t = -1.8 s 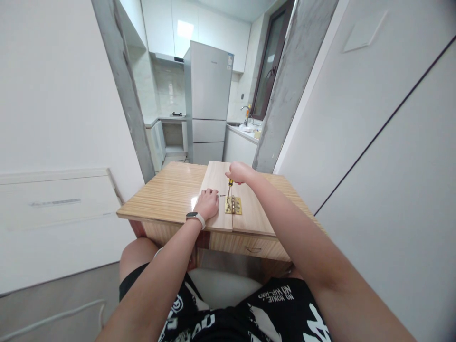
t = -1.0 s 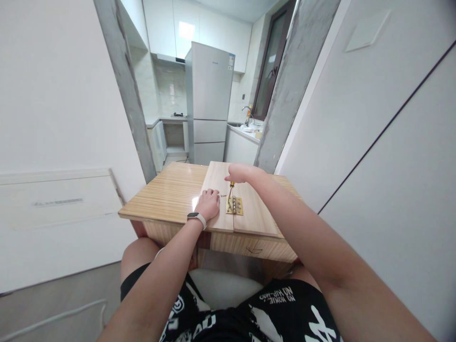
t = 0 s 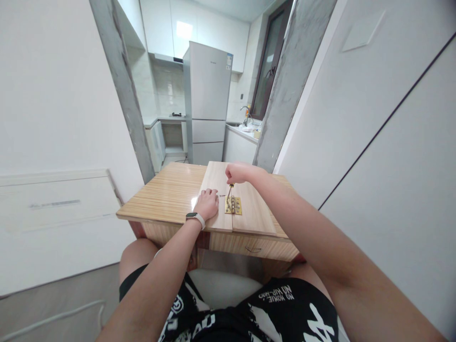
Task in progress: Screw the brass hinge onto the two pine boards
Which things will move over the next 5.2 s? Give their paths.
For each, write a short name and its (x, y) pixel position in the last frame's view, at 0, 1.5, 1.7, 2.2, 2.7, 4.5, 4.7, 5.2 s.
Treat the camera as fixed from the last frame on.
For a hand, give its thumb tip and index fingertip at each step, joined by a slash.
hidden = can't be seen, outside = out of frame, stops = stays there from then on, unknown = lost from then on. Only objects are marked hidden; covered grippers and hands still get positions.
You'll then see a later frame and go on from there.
right hand: (230, 184)/(231, 183) (226, 183)/(229, 177) (232, 185)/(228, 182) (223, 180)/(229, 177) (228, 186)/(228, 180) (224, 182)/(228, 174) (228, 184)/(227, 179) (223, 180)/(227, 174)

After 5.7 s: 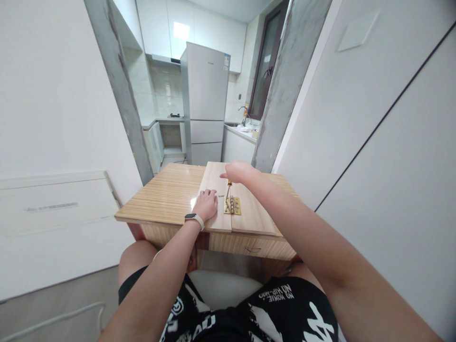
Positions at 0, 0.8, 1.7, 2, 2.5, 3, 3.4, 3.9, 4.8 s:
yellow and black screwdriver: (228, 184) (228, 184) (228, 182) (230, 182) (229, 184) (228, 181) (230, 176) (252, 190) (253, 188)
small dark screw: (226, 198) (226, 198) (225, 198) (226, 198) (226, 198) (227, 197) (225, 194) (220, 195) (217, 194)
left hand: (216, 198)/(217, 193) (217, 198)/(217, 193) (216, 198)/(217, 193) (217, 198)/(217, 193) (216, 198)/(217, 193) (221, 200)/(222, 195) (226, 197)/(227, 199) (216, 195)/(219, 195) (211, 198)/(211, 191)

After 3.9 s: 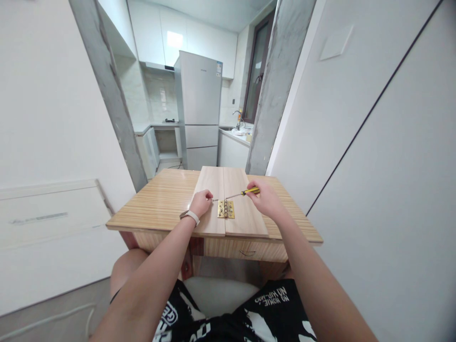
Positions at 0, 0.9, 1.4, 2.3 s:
right hand: (249, 193)/(249, 191) (256, 175)/(254, 182) (253, 177)/(251, 184) (248, 174)/(249, 184)

